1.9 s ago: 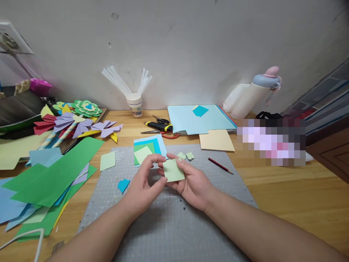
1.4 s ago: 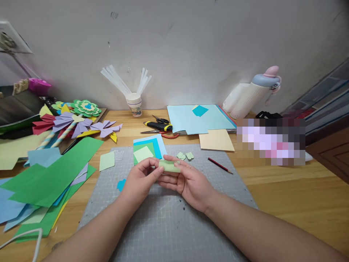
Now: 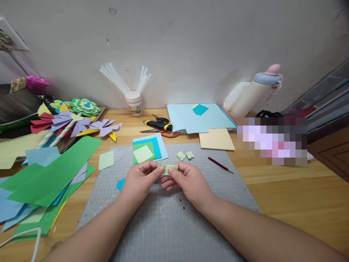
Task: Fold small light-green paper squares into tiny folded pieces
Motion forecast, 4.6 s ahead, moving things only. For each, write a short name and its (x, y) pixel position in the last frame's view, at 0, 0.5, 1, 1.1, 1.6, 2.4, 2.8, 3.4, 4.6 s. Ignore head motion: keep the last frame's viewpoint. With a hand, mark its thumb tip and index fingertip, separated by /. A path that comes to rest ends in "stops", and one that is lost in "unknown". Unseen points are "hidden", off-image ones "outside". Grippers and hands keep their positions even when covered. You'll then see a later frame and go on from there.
small light-green paper square: (168, 170) (168, 170) (168, 170) (168, 170) (167, 170) (167, 169) (167, 169) (165, 173) (168, 178)
left hand: (166, 168)/(163, 173) (166, 168)/(162, 174) (164, 168)/(161, 173) (165, 168)/(162, 173) (166, 167)/(162, 172) (166, 166)/(161, 172) (165, 167)/(160, 174) (165, 165)/(160, 171) (166, 171)/(160, 183)
right hand: (167, 168)/(164, 174) (167, 168)/(164, 174) (167, 167)/(166, 175) (168, 167)/(168, 173) (168, 166)/(170, 171) (169, 166)/(171, 170) (169, 166)/(170, 171) (166, 170)/(169, 175) (168, 174)/(176, 183)

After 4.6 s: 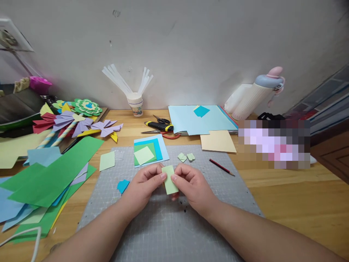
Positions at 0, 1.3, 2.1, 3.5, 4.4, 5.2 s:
small light-green paper square: (170, 180) (169, 177) (171, 172) (169, 175) (172, 171) (168, 177)
left hand: (167, 173)/(162, 185) (167, 169)/(160, 184) (173, 173)/(163, 184) (165, 170)/(158, 186) (169, 175)/(161, 191) (166, 167)/(162, 162)

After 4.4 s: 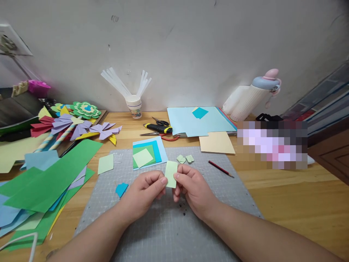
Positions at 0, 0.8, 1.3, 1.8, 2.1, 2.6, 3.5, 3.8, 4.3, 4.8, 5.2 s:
small light-green paper square: (171, 175) (167, 181) (167, 177) (170, 179) (172, 176) (168, 175) stops
left hand: (167, 178)/(159, 195) (164, 170)/(161, 165) (159, 174)/(160, 171) (162, 180)/(167, 176) (170, 186)/(173, 185) (168, 174)/(161, 176) (166, 171)/(161, 176) (166, 171)/(160, 179) (165, 171)/(158, 179) stops
right hand: (172, 174)/(178, 183) (166, 179)/(175, 187) (172, 168)/(175, 180) (170, 172)/(167, 176) (171, 170)/(170, 175) (169, 172)/(168, 182) (166, 174)/(165, 178) (166, 173)/(166, 180) (167, 173)/(165, 180) (168, 173)/(171, 176) (169, 173)/(174, 176)

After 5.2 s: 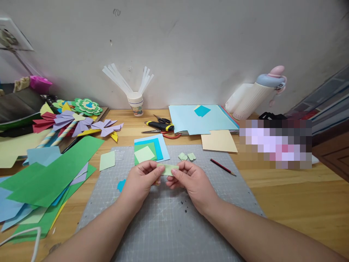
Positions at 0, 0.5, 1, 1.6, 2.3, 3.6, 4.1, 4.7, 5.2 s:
small light-green paper square: (168, 170) (168, 172) (165, 180) (171, 176) (169, 180) (171, 176) (171, 170) (166, 175) (168, 175)
left hand: (166, 166)/(160, 173) (168, 167)/(162, 173) (170, 170)/(164, 176) (173, 176)/(163, 182) (165, 175)/(159, 190) (168, 174)/(160, 185) (168, 170)/(161, 184) (167, 173)/(167, 161) (167, 170)/(166, 163)
right hand: (171, 169)/(176, 173) (171, 169)/(173, 174) (168, 177)/(174, 184) (173, 171)/(177, 180) (171, 175)/(176, 185) (173, 175)/(179, 183) (173, 174)/(174, 179) (167, 184)/(178, 189) (172, 170)/(172, 175)

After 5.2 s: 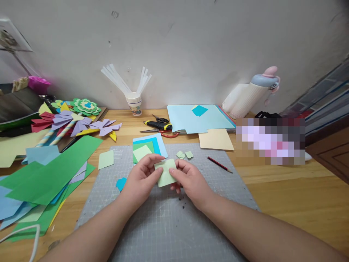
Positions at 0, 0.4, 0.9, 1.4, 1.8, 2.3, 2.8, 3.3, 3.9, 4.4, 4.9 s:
small light-green paper square: (166, 172) (170, 168) (172, 167) (170, 175) (169, 176) stops
left hand: (164, 167)/(163, 161) (164, 166)/(161, 161) (165, 173)/(167, 169) (164, 181)/(166, 186) (168, 186)/(166, 192) (165, 181)/(160, 189) (164, 180)/(159, 188) (163, 190)/(166, 195) (168, 210)/(173, 186) (174, 211)/(176, 191) (173, 210)/(175, 190)
right hand: (169, 168)/(169, 172) (173, 162)/(175, 168) (172, 160)/(175, 158) (178, 183)/(177, 179) (179, 182)/(178, 185) (177, 178)/(178, 181) stops

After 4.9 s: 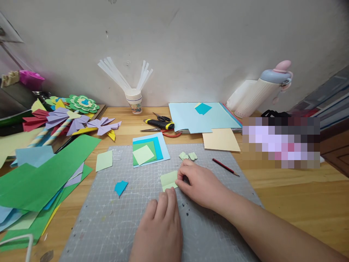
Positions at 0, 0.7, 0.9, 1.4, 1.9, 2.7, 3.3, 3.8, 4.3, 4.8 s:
left hand: (176, 218)/(178, 194) (179, 219)/(178, 194) (180, 218)/(178, 194) (181, 219)/(178, 196) (179, 215)/(178, 191) (179, 219)/(178, 202) (178, 218)/(180, 197) (175, 212)/(175, 200) (165, 209)/(166, 205) (170, 188)/(170, 189)
right hand: (181, 180)/(182, 184) (180, 179)/(182, 184) (181, 178)/(183, 184) (181, 179)/(183, 184) (181, 179)/(183, 184) (184, 179)/(182, 179) (182, 201)/(177, 199) (189, 197)/(187, 203) (189, 197)/(190, 206) (185, 174)/(188, 186)

